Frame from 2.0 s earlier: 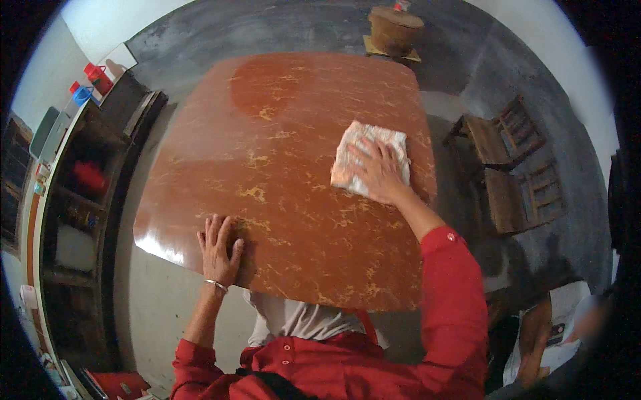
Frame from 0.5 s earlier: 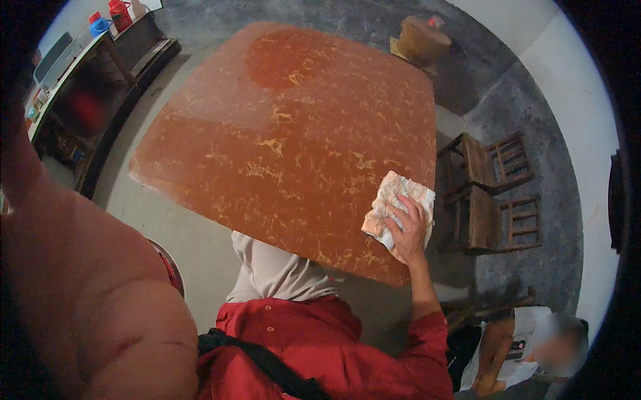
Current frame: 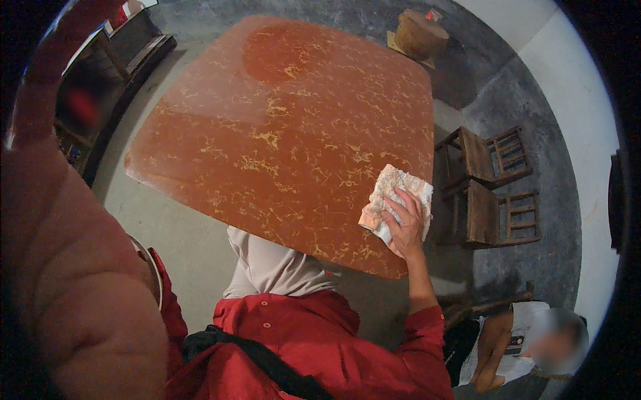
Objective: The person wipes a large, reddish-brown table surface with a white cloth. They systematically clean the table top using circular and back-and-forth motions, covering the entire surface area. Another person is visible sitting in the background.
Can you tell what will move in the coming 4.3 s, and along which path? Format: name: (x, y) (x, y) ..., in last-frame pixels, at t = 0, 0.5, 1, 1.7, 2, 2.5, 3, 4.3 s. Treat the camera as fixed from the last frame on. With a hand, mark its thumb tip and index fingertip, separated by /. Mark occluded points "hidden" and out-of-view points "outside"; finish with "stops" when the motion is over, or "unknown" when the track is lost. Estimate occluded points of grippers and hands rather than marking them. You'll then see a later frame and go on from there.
white and orange cloth: (397, 207) (402, 211) (401, 209) (418, 176) (413, 196) (409, 224) (409, 222) (415, 192)
right hand: (384, 213)/(386, 199) (389, 217)/(392, 203) (387, 217)/(391, 204) (408, 175)/(414, 161) (403, 199)/(407, 183) (396, 228)/(402, 211) (397, 225)/(402, 209) (404, 195)/(408, 178)

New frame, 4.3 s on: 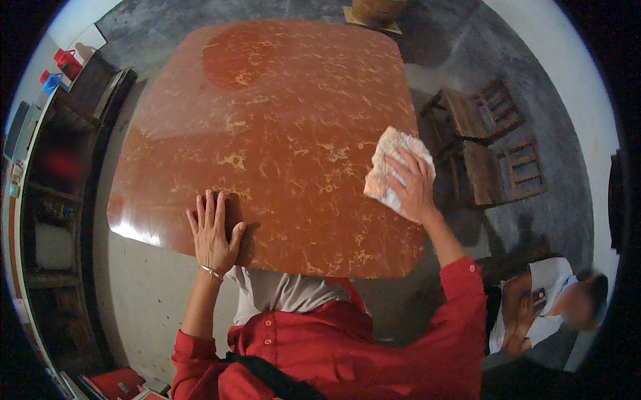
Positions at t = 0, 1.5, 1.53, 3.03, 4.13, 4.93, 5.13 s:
white and orange cloth: (401, 171) (245, 130) (237, 142) (247, 204) (239, 214) (242, 181) (191, 211)
left hand: (241, 222)/(220, 193) (187, 204)/(170, 182) (187, 204)/(170, 182) (225, 212)/(213, 179) (250, 215)/(246, 197) (256, 191)/(253, 168) (205, 218)/(198, 195)
right hand: (389, 177)/(388, 157) (235, 141)/(227, 121) (227, 156)/(217, 136) (282, 201)/(274, 183) (409, 170)/(417, 155) stops

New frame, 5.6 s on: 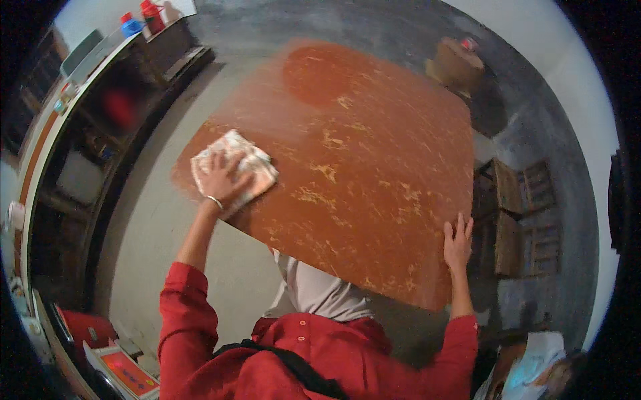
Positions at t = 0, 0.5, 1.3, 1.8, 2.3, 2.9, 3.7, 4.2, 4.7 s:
white and orange cloth: (234, 172) (329, 245) (374, 239) (393, 181) (402, 266) (455, 195) (454, 204) (421, 244) (444, 183)
left hand: (251, 179)/(244, 156) (338, 261)/(343, 242) (379, 246)/(385, 225) (322, 222)/(316, 194) (324, 224)/(321, 197) unknown
right hand: (447, 224)/(462, 213) (446, 223)/(461, 212) (441, 226)/(457, 208) (376, 181)/(378, 161) (382, 269)/(390, 251) (448, 188)/(455, 176) (450, 195)/(454, 180) (402, 246)/(403, 222) (429, 174)/(433, 158)

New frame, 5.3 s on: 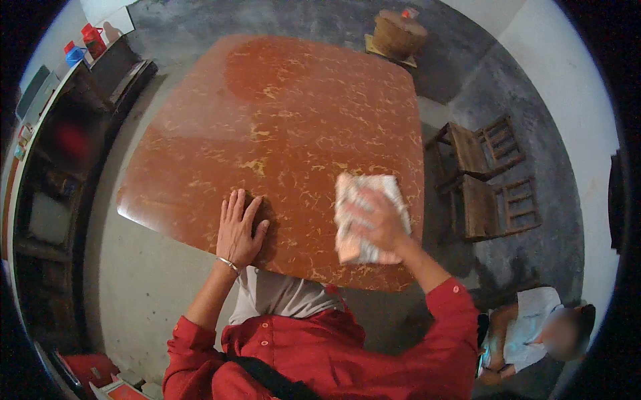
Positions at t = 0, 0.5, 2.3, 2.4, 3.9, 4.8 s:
white and orange cloth: (372, 219) (300, 172) (260, 133) (239, 143) (389, 208) (398, 237)
left hand: (263, 222)/(256, 198) (256, 218)/(249, 193) (198, 201)/(188, 178) (196, 200)/(185, 177) (192, 200)/(187, 181) (186, 197)/(183, 182)
right hand: (352, 223)/(345, 204) (279, 183)/(271, 163) (243, 132)/(242, 114) (221, 152)/(216, 133) (373, 208)/(373, 186) (385, 233)/(390, 211)

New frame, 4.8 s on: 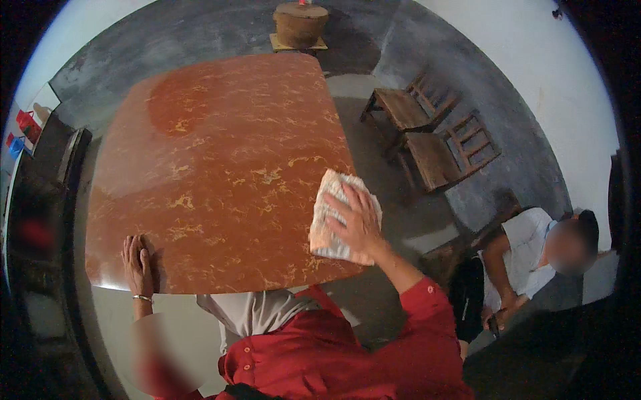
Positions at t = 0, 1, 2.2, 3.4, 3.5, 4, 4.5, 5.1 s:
white and orange cloth: (345, 218) (342, 200) (282, 246) (261, 264) (292, 259) (203, 224) (206, 228) (165, 184)
left hand: (142, 251)/(135, 238) (141, 252)/(133, 239) (144, 251)/(134, 237) (143, 248)/(133, 234) (145, 247)/(135, 233) (142, 245)/(132, 231) (231, 237)/(218, 205) (178, 179)/(169, 168)
right hand: (330, 219)/(327, 196) (331, 200)/(329, 177) (269, 267)/(247, 246) (253, 288)/(231, 273) (279, 282)/(257, 267) (185, 234)/(174, 218) (316, 179)/(321, 157) (317, 192)/(324, 168)

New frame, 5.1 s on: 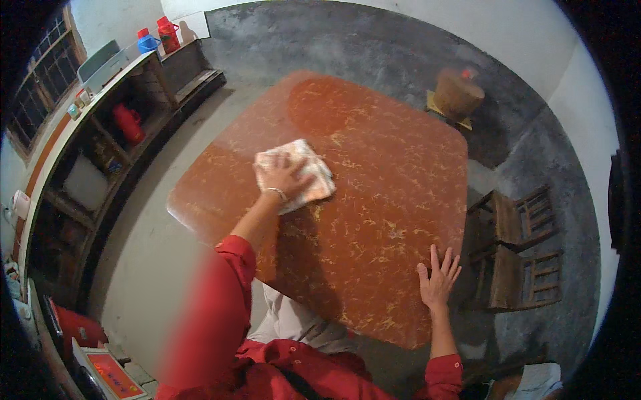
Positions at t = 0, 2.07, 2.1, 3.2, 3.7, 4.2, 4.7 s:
white and orange cloth: (294, 176) (257, 215) (248, 210) (230, 212) (334, 271) (345, 297) (429, 246)
left hand: (309, 181)/(305, 165) (266, 228)/(270, 202) (257, 221)/(258, 196) (243, 217)/(238, 195) (338, 278)/(347, 254) (304, 248)/(305, 231) (311, 255)/(312, 236)

